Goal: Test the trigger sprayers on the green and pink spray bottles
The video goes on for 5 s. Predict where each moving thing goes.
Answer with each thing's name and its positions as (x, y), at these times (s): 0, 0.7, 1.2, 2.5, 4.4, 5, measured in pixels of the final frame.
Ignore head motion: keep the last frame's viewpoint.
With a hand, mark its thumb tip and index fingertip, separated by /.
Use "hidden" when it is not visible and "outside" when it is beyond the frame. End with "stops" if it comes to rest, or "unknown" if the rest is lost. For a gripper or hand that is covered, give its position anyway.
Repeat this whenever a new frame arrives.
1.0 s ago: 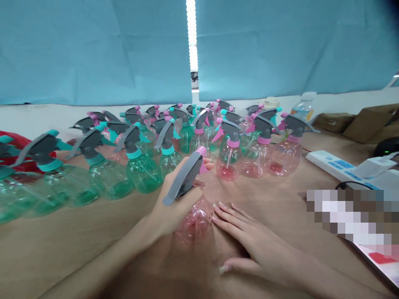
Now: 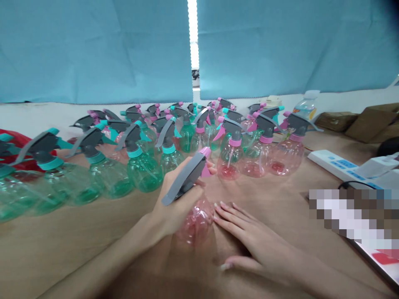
left hand: (202, 186)/(216, 165) (201, 188)/(212, 169) (201, 189)/(212, 166) (199, 189)/(211, 176) unknown

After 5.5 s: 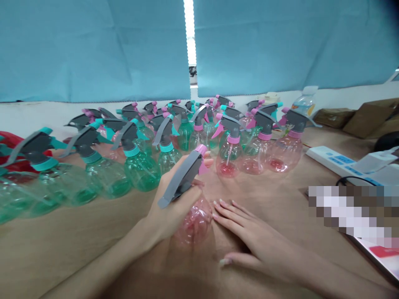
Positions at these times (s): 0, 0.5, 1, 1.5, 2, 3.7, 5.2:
pink spray bottle: (191, 201) (191, 201) (191, 201) (191, 201) (192, 200) hidden (201, 181)
left hand: (202, 184)/(212, 158) (201, 185)/(209, 162) (199, 186)/(208, 170) (197, 187)/(207, 166) (198, 185)/(209, 159) unknown

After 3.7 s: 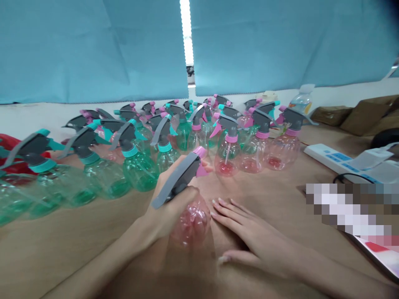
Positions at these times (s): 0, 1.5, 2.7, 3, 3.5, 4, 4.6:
pink spray bottle: hidden (199, 180) (195, 155) (199, 149) stops
pink spray bottle: (228, 147) (228, 147) (228, 147) (228, 147) (228, 149) (243, 180) (215, 222)
right hand: (224, 263)/(211, 212) (199, 188)/(203, 170) (202, 164)/(203, 142) (237, 152)/(240, 148) (222, 148)/(230, 136) (232, 190)/(241, 174) (211, 286)/(211, 198)

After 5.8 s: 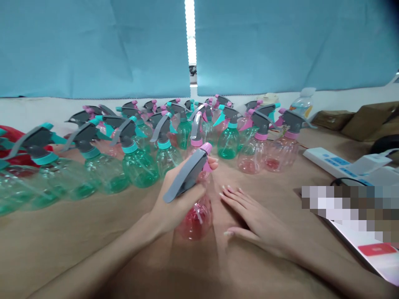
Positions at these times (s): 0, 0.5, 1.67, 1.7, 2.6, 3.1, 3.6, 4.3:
left hand: (206, 183)/(216, 165) (202, 187)/(210, 183) (208, 184)/(216, 174) (208, 184)/(216, 175) (206, 184)/(216, 166) (205, 185)/(216, 169) unknown

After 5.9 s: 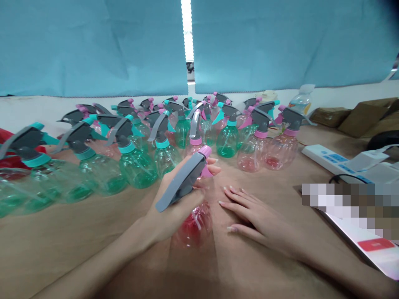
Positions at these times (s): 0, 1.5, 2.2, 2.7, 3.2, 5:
left hand: (204, 191)/(218, 175) (205, 193)/(219, 172) (203, 190)/(220, 165) (203, 190)/(218, 163) (203, 200)/(221, 172) unknown

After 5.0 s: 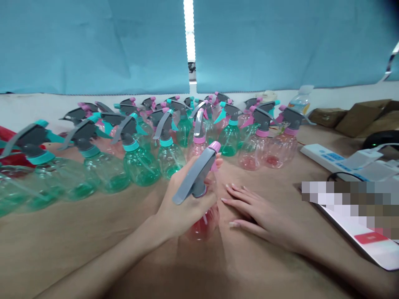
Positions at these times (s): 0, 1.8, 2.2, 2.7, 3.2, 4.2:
pink spray bottle: hidden (207, 202) (228, 213) (257, 211) (241, 162) (229, 146)
right hand: (233, 225)/(222, 200) (239, 240)/(226, 210) (235, 256)/(229, 198) (245, 245)/(246, 198) (239, 177)/(243, 161) (251, 153)/(253, 152)

